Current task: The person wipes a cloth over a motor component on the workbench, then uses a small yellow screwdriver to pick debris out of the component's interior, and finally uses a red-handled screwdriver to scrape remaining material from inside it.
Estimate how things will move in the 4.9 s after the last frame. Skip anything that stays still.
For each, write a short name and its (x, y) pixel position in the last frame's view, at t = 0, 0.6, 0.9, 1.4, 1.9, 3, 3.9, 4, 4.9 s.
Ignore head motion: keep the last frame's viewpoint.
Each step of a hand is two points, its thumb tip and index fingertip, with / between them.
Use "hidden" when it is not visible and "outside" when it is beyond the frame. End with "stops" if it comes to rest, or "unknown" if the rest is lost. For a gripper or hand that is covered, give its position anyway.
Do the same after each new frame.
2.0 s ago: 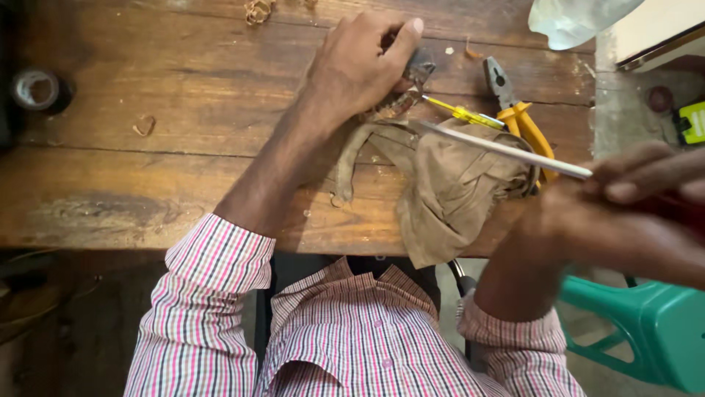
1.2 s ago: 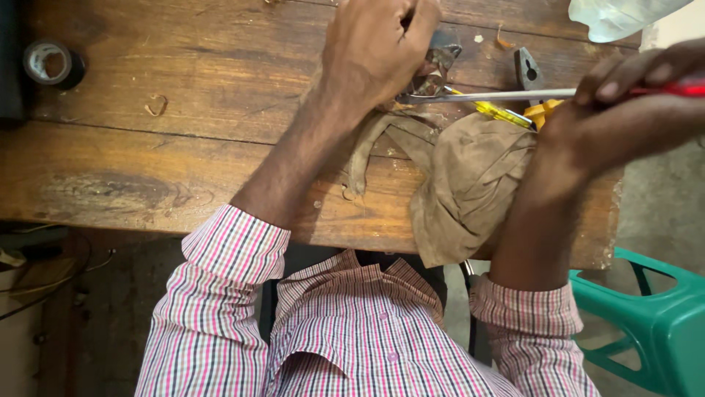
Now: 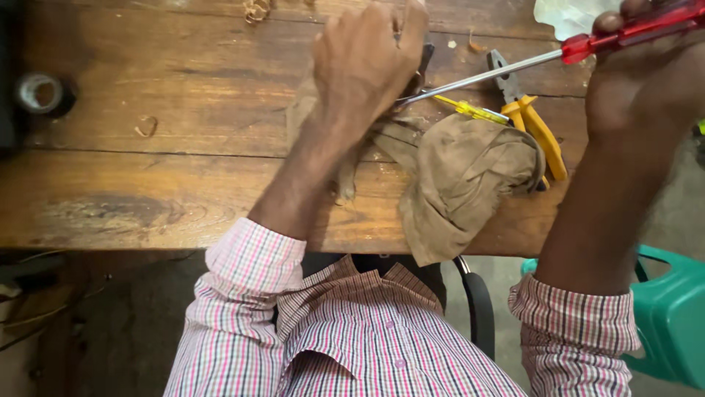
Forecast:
long red-handled screwdriver: (545, 57) (533, 70) (536, 71) (529, 56) (534, 121) (502, 169) (491, 174) (483, 173) (484, 199)
motor stator with copper windings: (399, 71) (403, 74) (405, 72) (397, 75) (404, 85) (401, 92) (385, 80) stops
left hand: (420, 4)/(391, 41) (414, 14)/(390, 43) (414, 19)/(388, 53) (417, 0)/(398, 23) (422, 6)/(403, 50) (427, 17)/(388, 80) (379, 111)/(381, 45) (383, 111)/(383, 42) (376, 125)/(377, 46)
right hand: outside/(665, 25) (644, 13)/(637, 39) (664, 14)/(640, 36) (609, 13)/(606, 19) (609, 141)/(612, 122) (540, 187)/(549, 168) (523, 226)/(535, 220) (513, 224)/(528, 221) (511, 236)/(533, 230)

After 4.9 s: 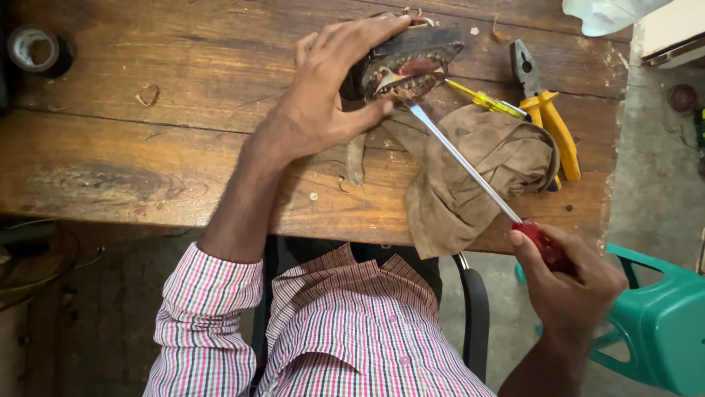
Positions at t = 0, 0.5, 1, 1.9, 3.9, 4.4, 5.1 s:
long red-handled screwdriver: (493, 195) (484, 182) (518, 164) (549, 142) (610, 194) (562, 129) (567, 105)
motor stator with copper windings: (405, 62) (407, 61) (404, 54) (386, 16) (400, 66) (397, 72) (404, 68)
left hand: (390, 110)/(399, 23) (379, 100)/(399, 23) (386, 90)/(397, 6) (361, 24)/outside (432, 75)/(405, 43) (418, 43)/(402, 62) (431, 50)/(419, 24)
right hand: (519, 235)/(541, 231) (511, 227)/(540, 214) (551, 211)/(583, 191) (569, 203)/(600, 194) (690, 277)/(675, 279) outside/(664, 180) outside/(667, 139)

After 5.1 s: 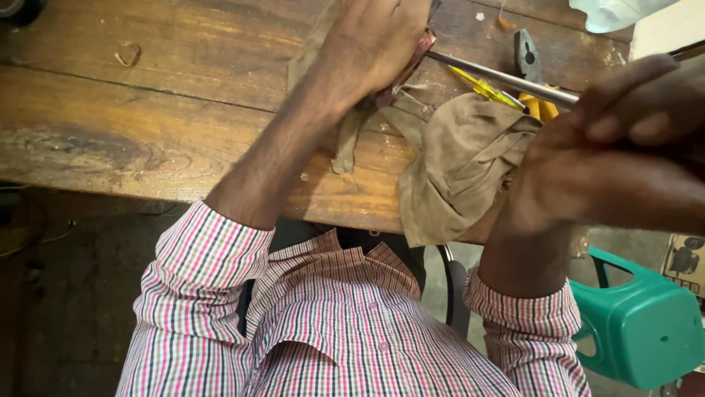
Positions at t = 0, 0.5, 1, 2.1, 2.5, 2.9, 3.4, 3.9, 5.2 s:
long red-handled screwdriver: (562, 97) (565, 105) (546, 120) (567, 147) (476, 130) (416, 136) (417, 134) stops
motor stator with copper windings: (402, 50) (400, 47) (401, 45) (396, 48) (377, 48) (337, 57) (336, 53) (337, 56) (343, 67)
left hand: (431, 33)/(421, 4) (421, 21)/(404, 14) (428, 22)/outside outside/(411, 0) outside (317, 20)/outside (326, 39)/outside (330, 37)/outside (333, 50)/outside
right hand: outside/(655, 136) outside/(658, 144) outside/(637, 133) outside/(644, 188) (571, 194)/(525, 196) (427, 188)/(446, 162) (425, 186)/(439, 160) (424, 175)/(441, 149) (422, 173)/(434, 149)

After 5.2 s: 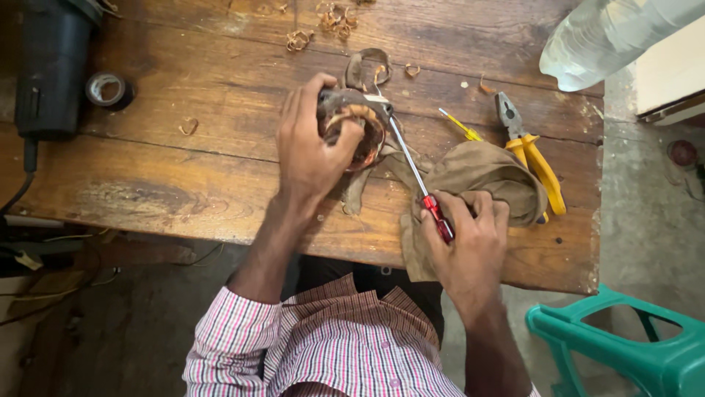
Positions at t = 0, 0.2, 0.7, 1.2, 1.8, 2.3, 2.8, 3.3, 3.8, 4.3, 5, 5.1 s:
long red-handled screwdriver: (419, 179) (423, 164) (433, 194) (420, 210) (607, 275) (651, 303) (554, 263) (540, 225) (569, 278) (566, 232) (575, 242) (531, 184)
motor stator with copper windings: (355, 130) (361, 143) (367, 161) (369, 175) (385, 116) (413, 137) (433, 150) (425, 144) stops
left hand: (346, 118)/(330, 80) (354, 156)/(340, 111) (372, 197)/(356, 143) (387, 201)/(361, 159) (397, 166)/(399, 79) (412, 185)/(435, 94) (444, 186)/(433, 99) (444, 178)/(419, 96) (440, 176)/(416, 98) (440, 176)/(415, 97) (442, 170)/(414, 92) (441, 166)/(412, 91)
right hand: (428, 215)/(436, 193) (439, 212)/(449, 193) (447, 237)/(478, 200) (437, 256)/(446, 226) (650, 307)/(676, 307) outside (679, 351)/(672, 369) (666, 357)/(629, 338) (685, 379)/(635, 345) (691, 370)/(633, 326) (698, 366)/(630, 306) (688, 334)/(616, 279)

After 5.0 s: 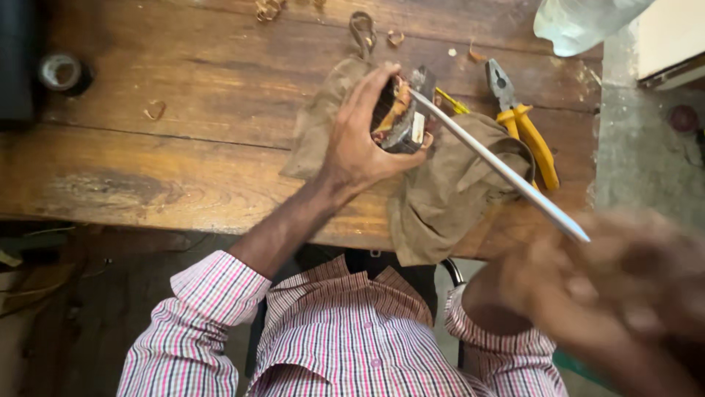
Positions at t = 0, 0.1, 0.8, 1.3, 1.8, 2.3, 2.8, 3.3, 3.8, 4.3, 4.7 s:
long red-handled screwdriver: (562, 218) (516, 157) outside outside outside outside outside outside outside outside outside
motor stator with copper windings: (402, 110) (404, 113) outside outside outside outside outside outside outside stops
left hand: (427, 146)/(393, 62) (426, 141)/(392, 60) (422, 22)/outside (418, 29)/outside (410, 20)/outside (412, 27)/outside (412, 27)/outside (412, 24)/outside (418, 34)/outside (419, 34)/outside (414, 28)/outside
right hand: (685, 343)/(616, 283) (675, 311)/(603, 256) outside outside outside/(607, 11) outside outside outside outside outside outside

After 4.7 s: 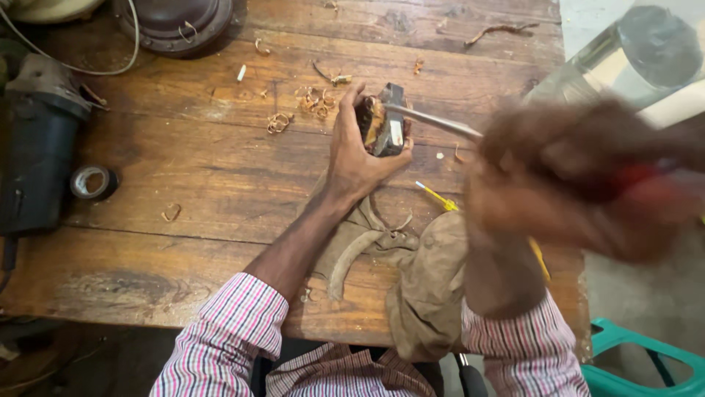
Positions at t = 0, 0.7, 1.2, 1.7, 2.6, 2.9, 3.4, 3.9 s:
long red-handled screwdriver: (490, 140) (513, 110) (566, 87) (591, 108) (611, 118) (585, 117) (556, 114) (547, 112)
motor stator with copper windings: (382, 120) (384, 122) (397, 134) (405, 139) (391, 161) (389, 163) (383, 122) (390, 131)
left hand: (406, 143)/(358, 81) (408, 149)/(363, 80) (416, 172)/(383, 88) (432, 185)/(394, 94) (398, 144)/(379, 108) (389, 147)/(380, 136) (397, 139)/(373, 101) (407, 149)/(388, 96)
right hand: (681, 190)/(558, 156) outside/(613, 106) (667, 70)/(649, 105) (704, 115)/(648, 133) outside/(695, 122) outside/(665, 116) outside/(630, 115) (694, 94)/(604, 84)

